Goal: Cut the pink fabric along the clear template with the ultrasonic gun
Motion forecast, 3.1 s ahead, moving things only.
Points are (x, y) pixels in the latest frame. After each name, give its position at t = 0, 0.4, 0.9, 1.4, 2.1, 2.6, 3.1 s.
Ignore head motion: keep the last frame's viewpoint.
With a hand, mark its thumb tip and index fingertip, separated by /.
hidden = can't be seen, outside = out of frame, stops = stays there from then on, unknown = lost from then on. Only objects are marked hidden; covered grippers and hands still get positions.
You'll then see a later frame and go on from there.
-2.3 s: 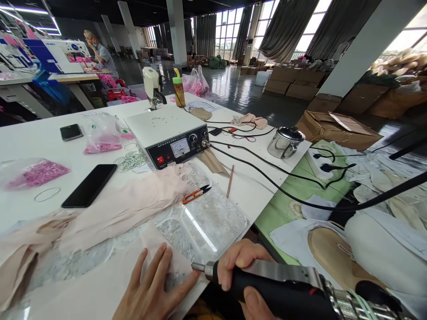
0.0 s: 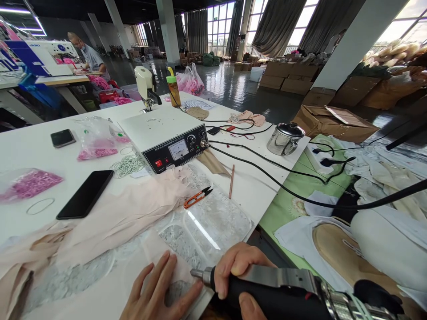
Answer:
black handheld ultrasonic gun: hidden (282, 297) (281, 294) (281, 292) (273, 291) (247, 279) (235, 275)
pale pink fabric piece: (119, 289) (115, 290) (112, 290) (113, 288) (108, 294) (98, 306) (90, 317)
left hand: (194, 318)/(204, 279) (167, 292)/(178, 267) (169, 288)/(180, 264) (174, 289)/(182, 263) (178, 296)/(189, 268) (184, 308)/(189, 271) (186, 314)/(189, 271)

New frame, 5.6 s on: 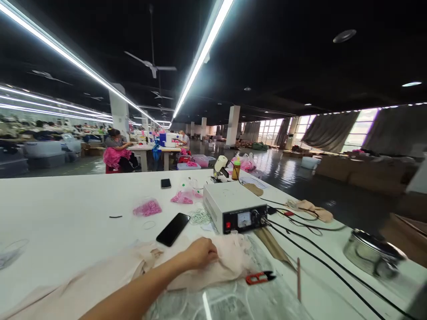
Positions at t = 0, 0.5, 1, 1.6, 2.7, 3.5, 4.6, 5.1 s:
pale pink fabric piece: (200, 267) (203, 277) (202, 298) outside (223, 312) (224, 313) (221, 312) (225, 309)
left hand: (225, 268)/(224, 259) outside unknown

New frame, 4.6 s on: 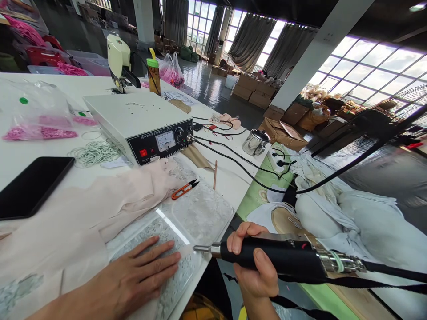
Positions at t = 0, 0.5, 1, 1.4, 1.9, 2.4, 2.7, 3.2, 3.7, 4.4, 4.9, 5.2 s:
black handheld ultrasonic gun: (274, 258) (275, 256) (276, 257) (274, 256) (274, 256) (273, 255) (274, 255) (270, 255) (269, 258) (270, 265) (256, 260) (254, 261)
right hand: (259, 249)/(250, 235) (261, 248)/(252, 234) (262, 248)/(253, 234) (260, 247)/(250, 234) (259, 248)/(250, 234) (259, 246)/(250, 233) (259, 247)/(250, 234) (254, 247)/(246, 237) (251, 250)/(243, 242) (250, 258)/(242, 250) (234, 254)/(226, 244) (235, 253)/(227, 242)

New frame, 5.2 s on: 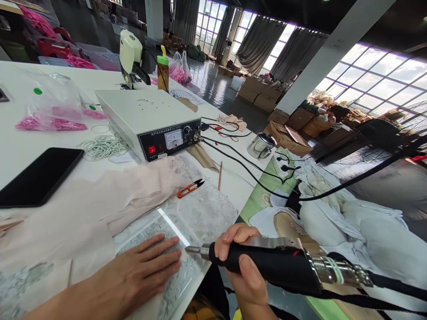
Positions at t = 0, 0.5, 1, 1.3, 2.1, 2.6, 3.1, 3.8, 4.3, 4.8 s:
black handheld ultrasonic gun: (266, 264) (261, 265) (261, 265) (269, 272) (283, 276) (280, 268) (277, 265) (262, 240) (274, 249) (262, 256)
pale pink fabric piece: (105, 280) (104, 284) (103, 285) (103, 288) (101, 293) outside outside outside outside outside
left hand: (162, 276)/(187, 265) (161, 277)/(188, 266) (162, 278)/(188, 265) (161, 276)/(188, 265) (159, 277)/(186, 267) outside/(132, 303) (117, 318)/(143, 283) (132, 311)/(144, 273) (133, 311)/(145, 271) (140, 314)/(155, 272)
right hand: (246, 255)/(237, 243) (240, 257)/(231, 246) (240, 258)/(233, 251) (248, 267)/(239, 258) (262, 268)/(250, 255) (257, 261)/(246, 249) (252, 261)/(243, 248) (250, 248)/(238, 239) (257, 263)/(246, 251) (253, 268)/(243, 266)

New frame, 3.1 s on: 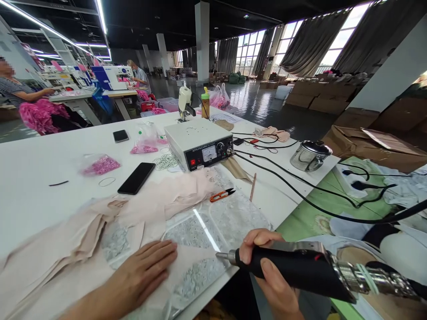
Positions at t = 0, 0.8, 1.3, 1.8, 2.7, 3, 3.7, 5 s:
black handheld ultrasonic gun: (294, 269) (275, 239) (285, 247) (277, 256) (281, 261) (277, 252) (254, 246) (234, 234)
pale pink fabric piece: (127, 276) (137, 267) (135, 269) (138, 267) (140, 269) (138, 272) (137, 283) (134, 276)
left hand: (165, 270)/(181, 254) (173, 269)/(182, 248) (174, 272)/(183, 247) (178, 275)/(189, 249) (202, 309)/(209, 261) (200, 314)/(210, 260) (200, 317)/(210, 260) (203, 300)/(207, 261)
right hand: (264, 257)/(258, 245) (262, 243)/(252, 234) (264, 253)/(256, 242) (265, 263)/(254, 257) (270, 265)/(258, 264) (264, 256)/(251, 253) (239, 240)/(231, 247) (213, 236)/(210, 232)

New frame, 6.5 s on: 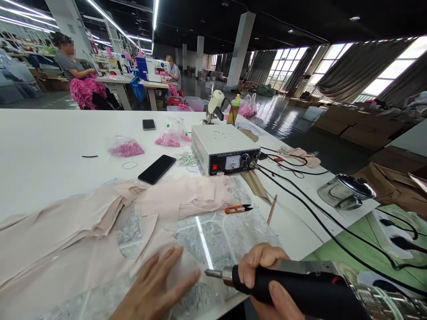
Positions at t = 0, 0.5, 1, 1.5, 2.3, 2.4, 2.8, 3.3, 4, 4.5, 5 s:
black handheld ultrasonic gun: (299, 288) (289, 277) (320, 296) (330, 317) (318, 289) (329, 296) (312, 286) (307, 290) (306, 298) (309, 308) (312, 310)
pale pink fabric piece: (137, 271) (151, 276) (158, 270) (176, 262) (181, 247) (183, 248) (185, 247) (174, 253) (160, 266) (163, 267) (163, 263)
left hand: (183, 305)/(196, 271) (184, 248)/(184, 239) (180, 257)/(194, 249) (207, 254)/(219, 256) (209, 238)/(216, 244) (209, 238)/(218, 243) (198, 234)/(215, 243) (198, 244)/(210, 248) (204, 257)/(215, 269) (199, 253)/(218, 266) (200, 254)/(214, 267)
right hand: (276, 279)/(263, 268) (260, 260)/(255, 252) (300, 282)/(289, 266) (312, 299)/(303, 281) (301, 274)/(296, 261) (312, 280)/(306, 266) (297, 271)/(290, 257) (290, 275)/(283, 260) (289, 279)/(279, 264) (290, 289)/(281, 272) (294, 289)/(282, 272)

